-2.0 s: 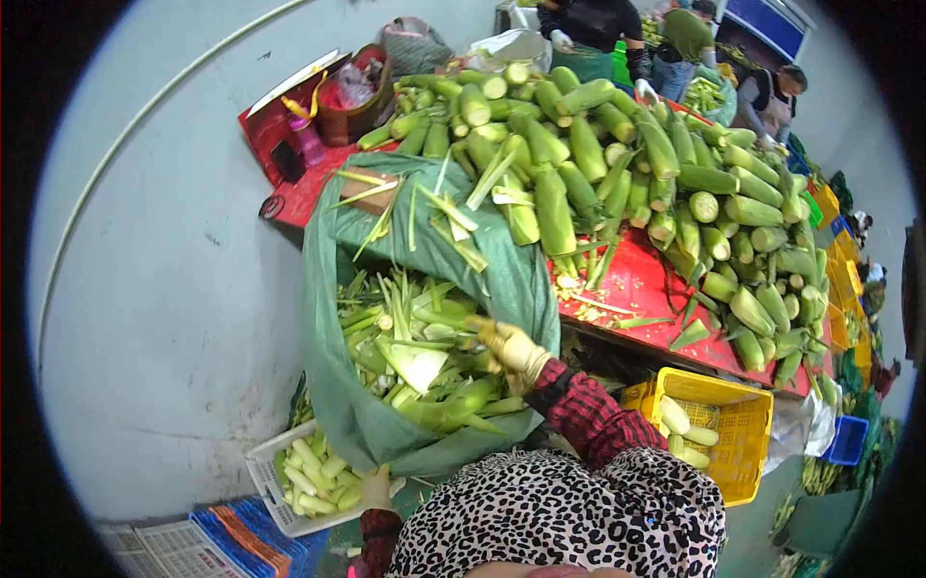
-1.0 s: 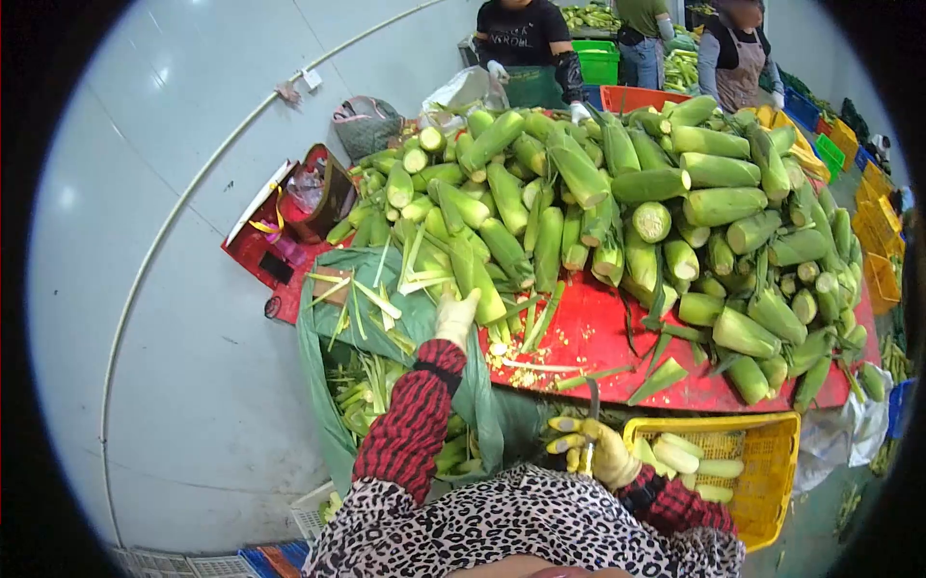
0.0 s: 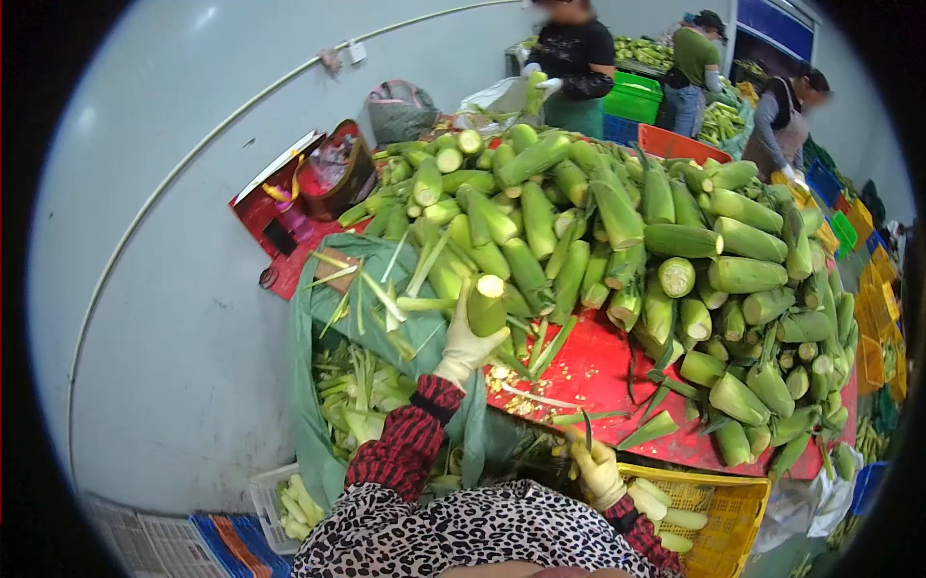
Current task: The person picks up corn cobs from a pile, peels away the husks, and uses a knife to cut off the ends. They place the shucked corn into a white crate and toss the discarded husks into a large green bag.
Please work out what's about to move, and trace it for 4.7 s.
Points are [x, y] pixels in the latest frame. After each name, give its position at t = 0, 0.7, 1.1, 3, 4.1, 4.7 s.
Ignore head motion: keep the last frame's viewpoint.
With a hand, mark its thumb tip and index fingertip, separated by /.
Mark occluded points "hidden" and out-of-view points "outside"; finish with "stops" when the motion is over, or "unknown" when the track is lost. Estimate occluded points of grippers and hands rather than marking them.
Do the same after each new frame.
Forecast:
small knife: [587, 438] [371, 459] [380, 464] hidden [393, 424] [401, 400]
corn cob: [486, 305] [362, 436] [374, 445] [345, 482] [378, 431] [354, 453]
left hand: [506, 332]/[466, 281] [319, 425]/[346, 415] [331, 436]/[357, 424] [305, 477]/[336, 462] [352, 436]/[354, 417] [319, 455]/[341, 432]
right hand: [574, 446]/[569, 428] [386, 448]/[333, 422] [392, 462]/[352, 432] [421, 306]/[426, 320] [384, 436]/[381, 437] [384, 406]/[387, 405]

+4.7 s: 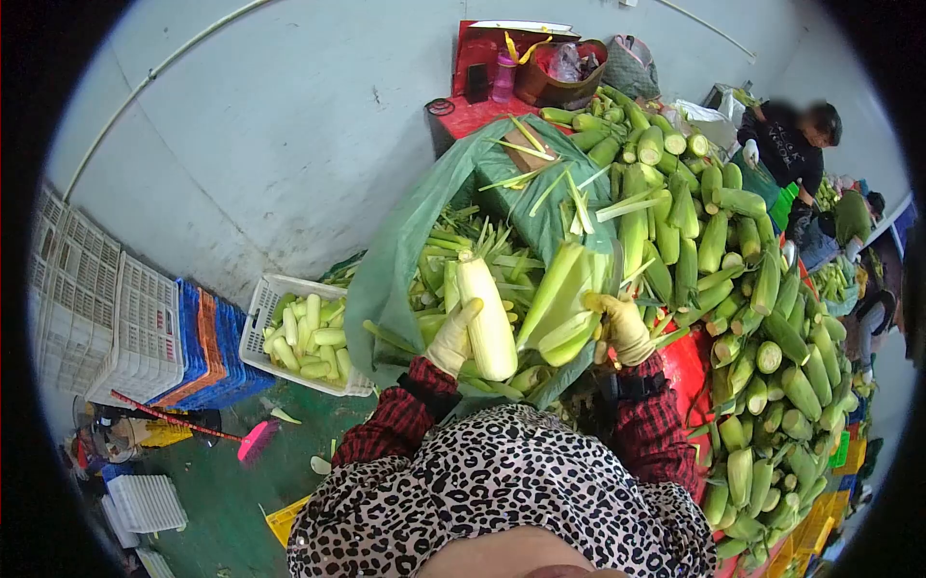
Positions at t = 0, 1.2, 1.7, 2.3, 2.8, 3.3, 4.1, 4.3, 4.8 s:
small knife: [608, 301] [552, 339] [537, 347] [546, 363] [549, 365] [546, 362] hidden hidden hidden
corn cob: [486, 318] [511, 334] [508, 352] [506, 366] [512, 367] [513, 364] [515, 367] [510, 367] [501, 361]
left hand: [476, 301]/[498, 290] [533, 333]/[535, 303] [529, 359]/[539, 331] [527, 372]/[544, 354] [535, 381]/[526, 348] [539, 372]/[522, 342] [531, 375]/[534, 354] [534, 371]/[541, 360] [531, 378]/[532, 365]
right hand: [589, 296]/[586, 296] [558, 342]/[553, 304] [546, 349]/[538, 309] [544, 366]/[536, 320] [540, 362]/[543, 327] [547, 362]/[547, 328] [541, 361]/[542, 327] [532, 352]/[531, 336] [516, 349]/[517, 338]

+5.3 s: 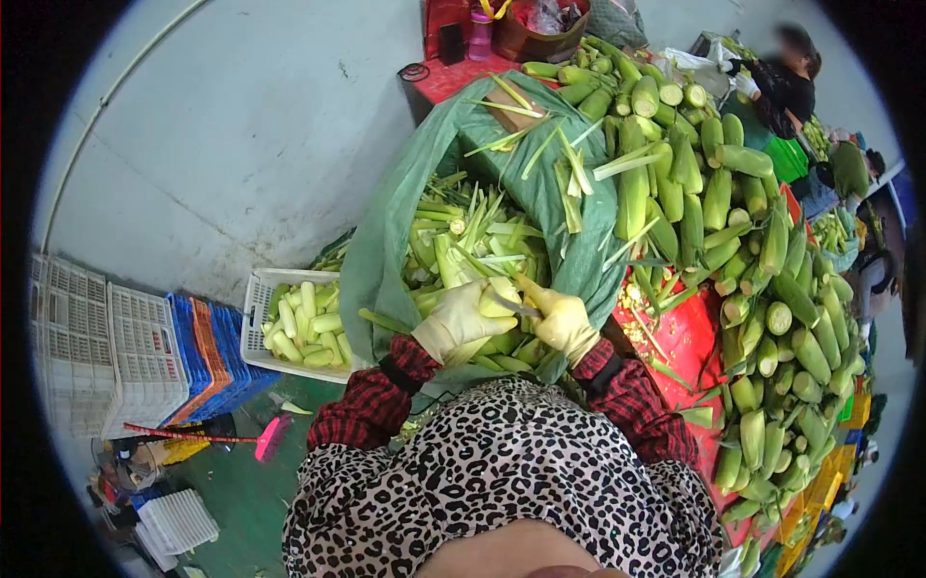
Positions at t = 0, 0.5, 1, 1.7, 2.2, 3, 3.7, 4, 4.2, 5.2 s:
small knife: [521, 309] [557, 311] hidden hidden hidden hidden [653, 299] [563, 310] [542, 305] [542, 315]
corn cob: [483, 315] [485, 316] [513, 323] [647, 451] [664, 463] hidden hidden hidden hidden hidden
corn cob: [776, 240] [776, 240] [776, 240] [776, 240] [776, 240] [777, 237] [587, 265] [542, 287] [522, 286] [518, 302]
left hand: [511, 324]/[494, 290] [509, 332]/[499, 295] [527, 343]/[529, 296] [619, 447]/[680, 402] [609, 372]/[625, 338] [591, 344]/[582, 318] [570, 230]/[597, 238] [521, 251]/[555, 250] [493, 255]/[529, 251] [493, 267]/[529, 267]
right hand: [530, 309]/[520, 275] [549, 291]/[540, 286] [567, 307]/[572, 294] [638, 447]/[673, 437] [701, 432]/[709, 432] [771, 250]/[771, 256] [656, 303]/[664, 257] [579, 299]/[562, 249] [558, 304]/[545, 248] [533, 330]/[531, 276]

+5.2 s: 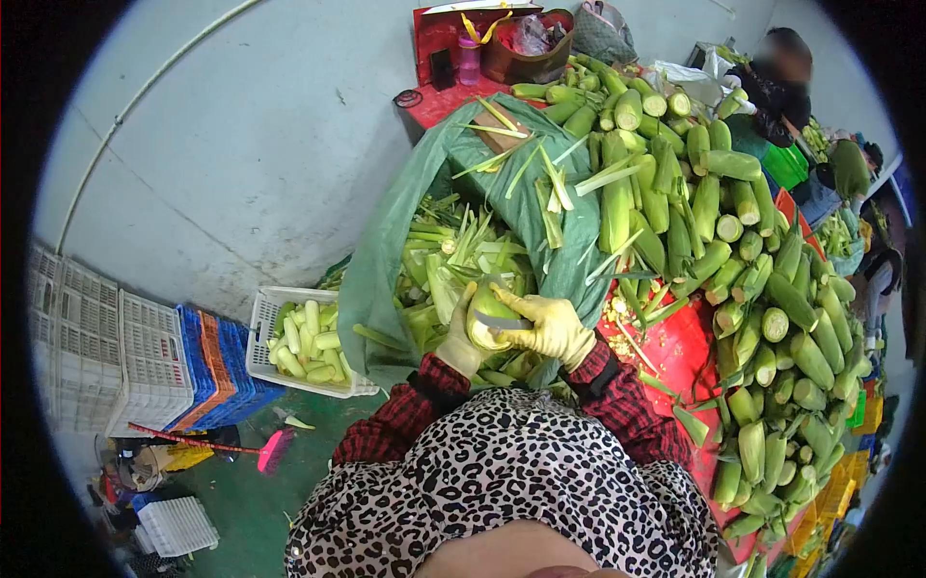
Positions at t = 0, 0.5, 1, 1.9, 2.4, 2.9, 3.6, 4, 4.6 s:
small knife: [509, 324] [518, 267] [513, 274] [504, 284] [509, 286] [534, 284] [527, 316] [547, 304] [508, 284]
corn cob: [493, 314] [474, 321] [434, 346] [476, 318] [479, 318] [488, 332] [478, 290] [461, 294] [448, 285]
left hand: [468, 281]/[503, 280] [441, 292]/[495, 292] [409, 324]/[463, 317] [486, 302]/[483, 286] [486, 308]/[488, 289] [498, 334]/[502, 306] [492, 282]/[487, 258] [438, 263]/[466, 257] [480, 302]/[453, 258]
right hand: [499, 338]/[499, 288] [511, 275]/[515, 263] [532, 195]/[529, 205] [494, 305]/[493, 305] [501, 306]/[497, 309] [518, 299]/[512, 293] [523, 291]/[519, 298] [551, 271]/[542, 269] [494, 294]/[494, 240]

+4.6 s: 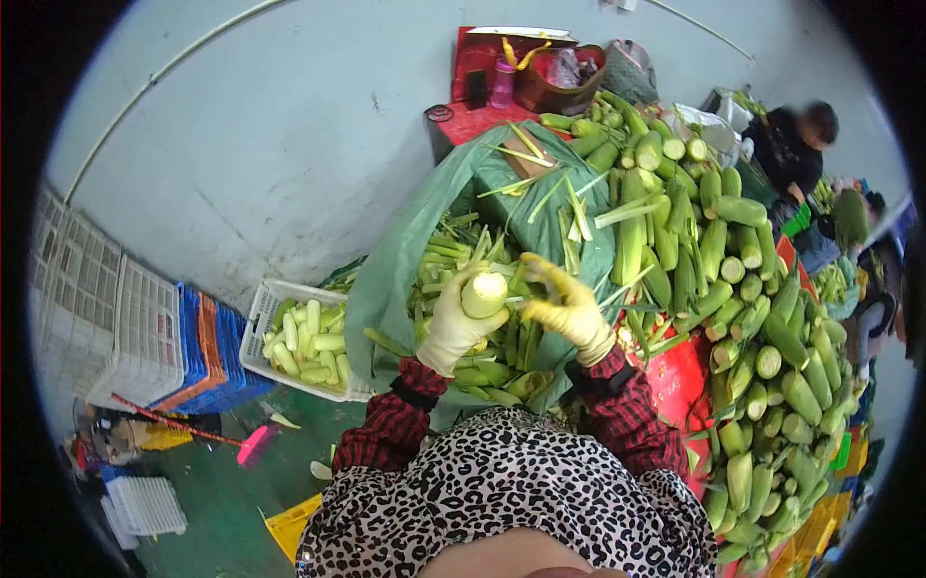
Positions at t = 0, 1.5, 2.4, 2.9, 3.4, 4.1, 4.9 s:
small knife: [538, 301] hidden hidden hidden hidden [585, 351] [530, 328]
corn cob: [485, 295] [660, 400] [668, 512] hidden hidden hidden hidden
corn cob: [783, 341] [783, 341] [783, 341] [784, 338] [784, 329] [542, 306] [508, 311]
left hand: [507, 316]/[484, 272] [629, 429]/[659, 382] [617, 386]/[626, 361] [586, 380]/[578, 356] [630, 354]/[631, 317] [526, 286]/[554, 292] [490, 295]/[516, 292]
right hand: [526, 309]/[528, 259] [632, 405]/[670, 380] [785, 419]/[780, 414] [797, 342]/[785, 362] [791, 334]/[804, 324] [588, 366]/[584, 333] [535, 340]/[535, 296]

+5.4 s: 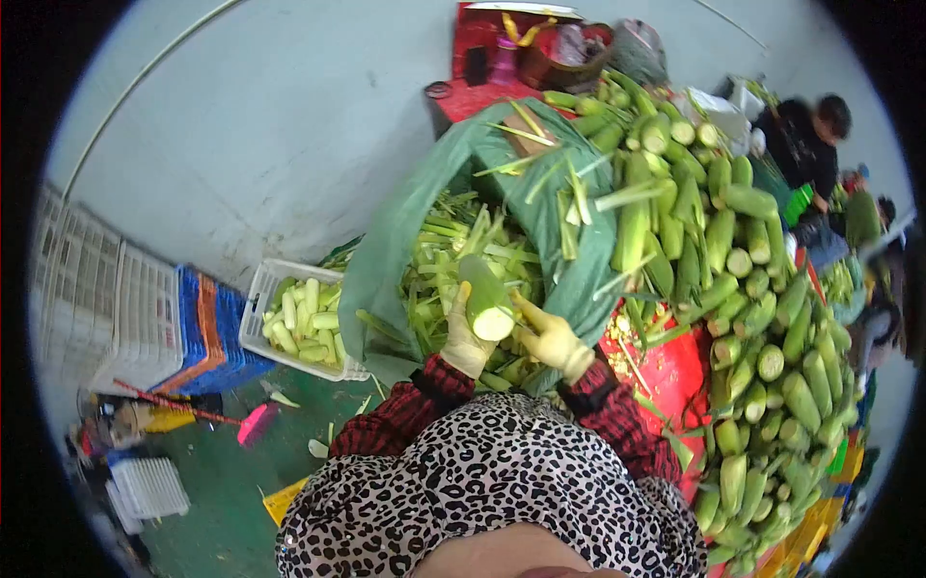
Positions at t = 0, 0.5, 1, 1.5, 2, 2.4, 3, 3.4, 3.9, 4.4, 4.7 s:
small knife: [519, 318] [510, 300] [500, 281] [486, 324] [526, 270] [526, 283] [526, 303] [533, 310] [533, 323] [582, 301] hidden
corn cob: [486, 298] [481, 324] [463, 322] [470, 319] [467, 321] [437, 334] [484, 322] [489, 326] [483, 306] [455, 307] [486, 301]
left hand: [465, 282]/[492, 277] [466, 298]/[491, 294] [441, 301]/[467, 292] [451, 298]/[486, 295] [440, 316]/[485, 310] [401, 335]/[453, 323] [492, 338]/[488, 299] [489, 339]/[496, 306] [494, 315]/[498, 292] [467, 311]/[459, 285] [507, 328]/[495, 285]
right hand: [518, 333]/[516, 299] [494, 326]/[493, 298] [475, 297]/[473, 302] [487, 323]/[490, 312] [519, 254]/[515, 261] [575, 208]/[562, 221] [506, 305]/[501, 313] [516, 301]/[512, 303] [519, 313]/[514, 309] [575, 284]/[566, 286] [518, 316]/[537, 262]

